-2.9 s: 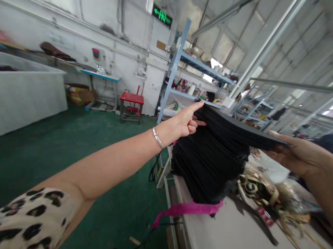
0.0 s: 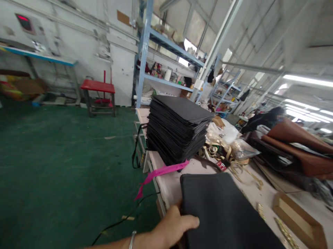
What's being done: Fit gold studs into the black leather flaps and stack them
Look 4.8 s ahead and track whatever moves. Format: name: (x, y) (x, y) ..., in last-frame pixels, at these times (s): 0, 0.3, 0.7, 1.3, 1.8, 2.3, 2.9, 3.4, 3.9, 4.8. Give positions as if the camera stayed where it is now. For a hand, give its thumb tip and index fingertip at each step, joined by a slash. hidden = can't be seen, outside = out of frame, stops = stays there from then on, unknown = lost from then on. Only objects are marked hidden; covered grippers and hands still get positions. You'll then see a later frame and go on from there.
bundle of black leather flaps: (224, 214) (214, 206) (212, 207) (210, 201) stops
black leather flap: hidden hidden hidden (214, 213) outside outside outside outside outside outside
left hand: (201, 223)/(202, 205) (195, 193)/(195, 189) (187, 193)/(185, 195) (189, 216)/(185, 215) outside outside outside outside outside outside

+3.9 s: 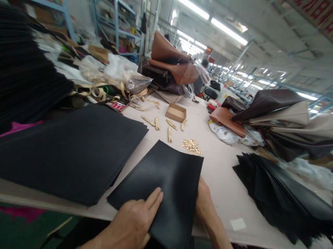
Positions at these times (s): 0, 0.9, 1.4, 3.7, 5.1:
black leather flap: (164, 190) (162, 186) (163, 191) (210, 192) (210, 192)
gold stud cap: hidden (190, 151) (176, 182) hidden hidden
left hand: (138, 227)/(163, 193) (151, 234)/(165, 200) (156, 229)/(163, 204) (143, 225)/(152, 184) (102, 226)/(122, 192)
right hand: (189, 179)/(185, 173) (191, 153)/(190, 153) (173, 177)/(174, 179) unknown

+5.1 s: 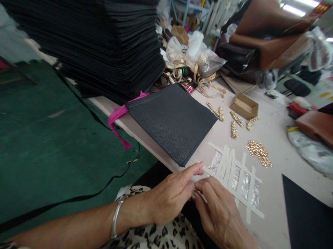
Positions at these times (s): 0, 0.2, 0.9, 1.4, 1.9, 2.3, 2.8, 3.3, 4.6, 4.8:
black leather flap: hidden hidden (171, 121) (180, 118) (182, 155) (187, 153) (190, 153) (218, 159) (233, 175) (223, 177)
gold stud post: hidden hidden hidden hidden (186, 153) (186, 157) (197, 162) (224, 172) hidden hidden
left hand: (194, 184)/(204, 165) (191, 183)/(202, 167) (151, 132)/(152, 132) (166, 118)/(158, 128) (174, 155)/(173, 157) (176, 152)/(169, 167) (188, 164)/(180, 175) (211, 160)/(201, 182) (210, 192)/(233, 182) (203, 198)/(223, 186)
right hand: (198, 194)/(193, 199) (194, 194)/(193, 201) (175, 126)/(175, 126) (179, 126)/(180, 125) (186, 152)/(186, 151) (186, 158)/(186, 158) (195, 163)/(200, 163) (226, 174)/(223, 175) unknown

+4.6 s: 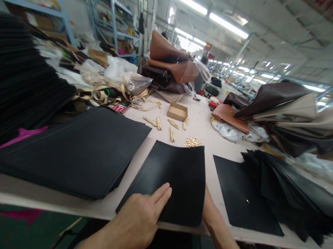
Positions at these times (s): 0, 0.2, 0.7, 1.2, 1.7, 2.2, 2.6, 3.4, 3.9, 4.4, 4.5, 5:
black leather flap: (169, 183) (167, 187) (165, 184) (166, 187) (163, 190) (163, 187) (164, 185) (167, 181) (186, 194) (230, 208) stops
gold stud cap: hidden hidden hidden (190, 145) (187, 168) (179, 196) (180, 196) (171, 194) (184, 201) (239, 206) (253, 207) (253, 207)
left hand: (147, 218)/(171, 190) (148, 227)/(169, 197) (154, 225)/(167, 202) (162, 234)/(169, 202) (162, 231)/(167, 205) (160, 226)/(166, 206) (159, 224)/(166, 208) (154, 219)/(167, 212) (163, 247)/(176, 213) (142, 226)/(147, 183) (137, 229)/(146, 191) (92, 240)/(101, 196)

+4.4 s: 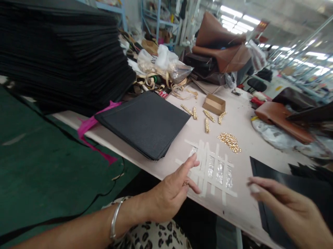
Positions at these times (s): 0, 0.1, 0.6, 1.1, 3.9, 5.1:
black leather flap: hidden hidden hidden (148, 128) (197, 163) (197, 165)
gold stud cap: (276, 213) (297, 222) stops
left hand: (187, 187)/(196, 156) (183, 188)/(198, 161) (156, 181)/(167, 153) (118, 149)/(123, 141) (177, 184)/(197, 168) (191, 198)/(198, 176)
right hand: (238, 192)/(235, 184) (213, 187)/(209, 185) (158, 171)/(160, 178) (152, 118)/(155, 119) (217, 163)/(211, 156) (234, 150)/(232, 151)

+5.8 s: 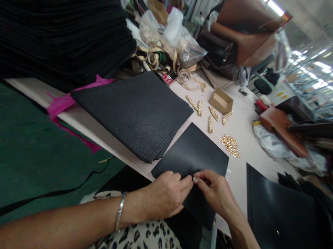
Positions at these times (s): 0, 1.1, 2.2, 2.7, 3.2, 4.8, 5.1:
black leather flap: (195, 166) (202, 171) (262, 206) (259, 205) (250, 197) (265, 198) (265, 198)
gold stud cap: (194, 178) (201, 182) (278, 222) (272, 220) (260, 209) (269, 211) (269, 211)
left hand: (186, 206)/(193, 183) (188, 197)/(201, 195) unknown
right hand: (196, 177)/(192, 178) (226, 186)/(230, 176) (286, 217)/(294, 217) (305, 248)/outside (289, 235)/(293, 236) (231, 135)/(235, 134) (224, 129)/(229, 128)

